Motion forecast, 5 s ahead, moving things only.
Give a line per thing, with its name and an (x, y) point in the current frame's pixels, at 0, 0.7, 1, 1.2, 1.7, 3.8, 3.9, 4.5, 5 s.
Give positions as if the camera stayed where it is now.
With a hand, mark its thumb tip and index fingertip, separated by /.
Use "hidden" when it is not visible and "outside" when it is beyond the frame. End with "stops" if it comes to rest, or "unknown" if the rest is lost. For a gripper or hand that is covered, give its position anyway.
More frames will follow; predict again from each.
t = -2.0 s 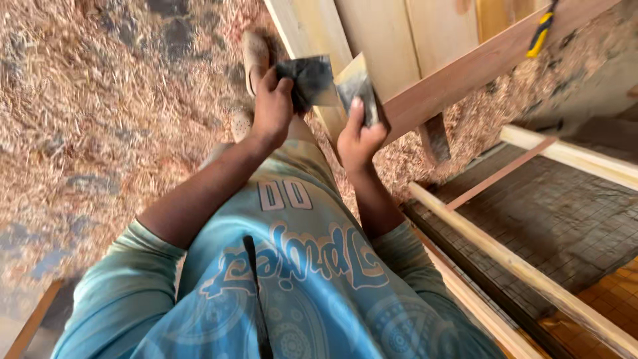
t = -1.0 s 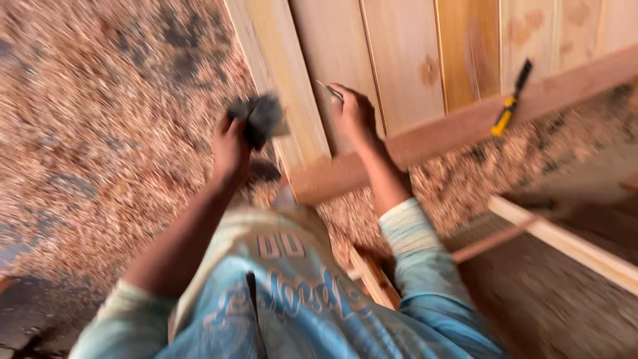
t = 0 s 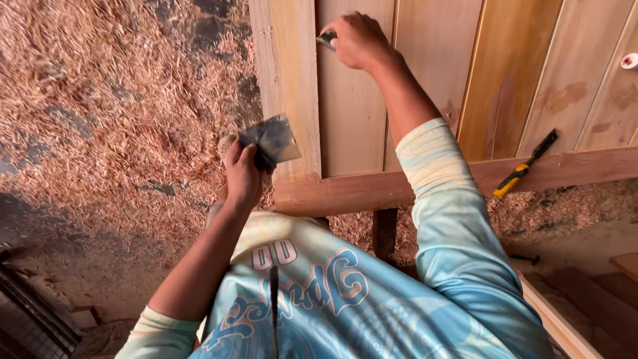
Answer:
square metal putty scraper: (270, 142) (285, 156) (289, 158) (287, 159) (277, 159) (238, 133) (239, 119) (239, 145) (270, 142)
square metal putty scraper: (327, 40) (328, 155) (328, 168) (328, 176) (339, 174) hidden hidden hidden (331, 164)
left hand: (254, 143)/(258, 138) (270, 154)/(271, 156) (274, 159)/(276, 157) (272, 159)/(274, 159) (261, 162)/(264, 159) (222, 140)/(226, 133) (222, 138)/(224, 130) (222, 154)/(225, 148) (252, 147)/(257, 140)
right hand: (335, 41)/(324, 34) (336, 158)/(327, 154) (343, 168)/(328, 166) (344, 175)/(329, 174) (341, 171)/(332, 170) unknown

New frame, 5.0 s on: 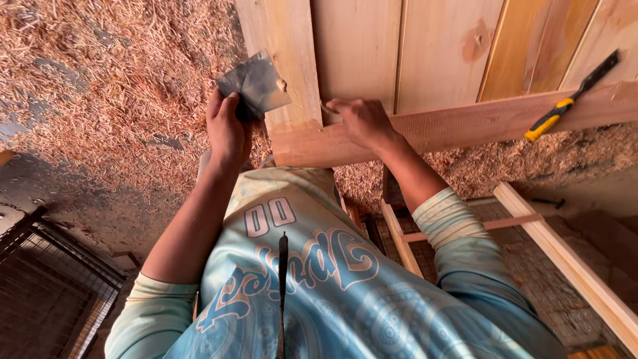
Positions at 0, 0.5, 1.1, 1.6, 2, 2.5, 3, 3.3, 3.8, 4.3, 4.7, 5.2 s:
square metal putty scraper: (254, 86) (259, 88) (283, 87) (300, 147) (235, 143) (256, 140) (327, 164) (352, 171) (341, 177) (202, 203) (151, 161) outside
square metal putty scraper: (330, 109) (336, 123) (329, 125) (335, 163) (349, 202) (403, 182) (422, 154) (416, 164) (414, 176) (262, 212) (213, 199) (229, 35)
left hand: (234, 93)/(239, 85) (239, 98)/(246, 92) (264, 89)/(269, 85) (270, 134)/(290, 127) (217, 134)/(230, 129) (232, 139)/(244, 130) (309, 166)/(319, 159) (337, 171)/(348, 164) (326, 180)/(343, 178) (178, 198)/(209, 187) (118, 156)/(140, 148) outside
right hand: (343, 108)/(329, 102) (353, 121)/(336, 125) (350, 124)/(334, 111) (343, 173)/(333, 153) (351, 209)/(367, 192) (411, 190)/(416, 173) (428, 156)/(427, 142) (421, 165)/(420, 153) (420, 180)/(419, 164) (267, 213)/(261, 196) (216, 198)/(211, 181) (231, 34)/(245, 9)

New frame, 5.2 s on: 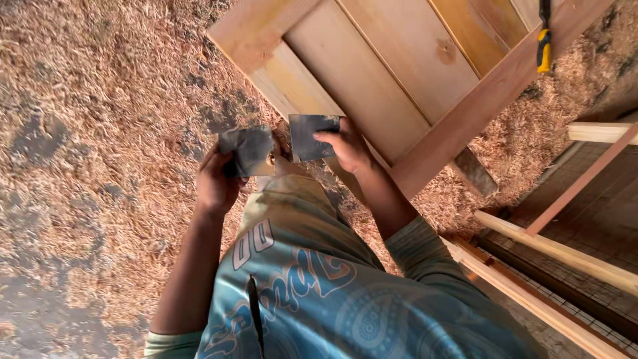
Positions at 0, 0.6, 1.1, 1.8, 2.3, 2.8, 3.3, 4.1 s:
square metal putty scraper: (245, 152) outside outside outside outside outside outside outside
square metal putty scraper: (314, 138) outside outside outside outside outside outside outside
left hand: (227, 151)/(237, 137) outside outside outside outside outside outside outside
right hand: (316, 135)/(315, 119) (297, 6)/outside outside outside outside outside outside outside

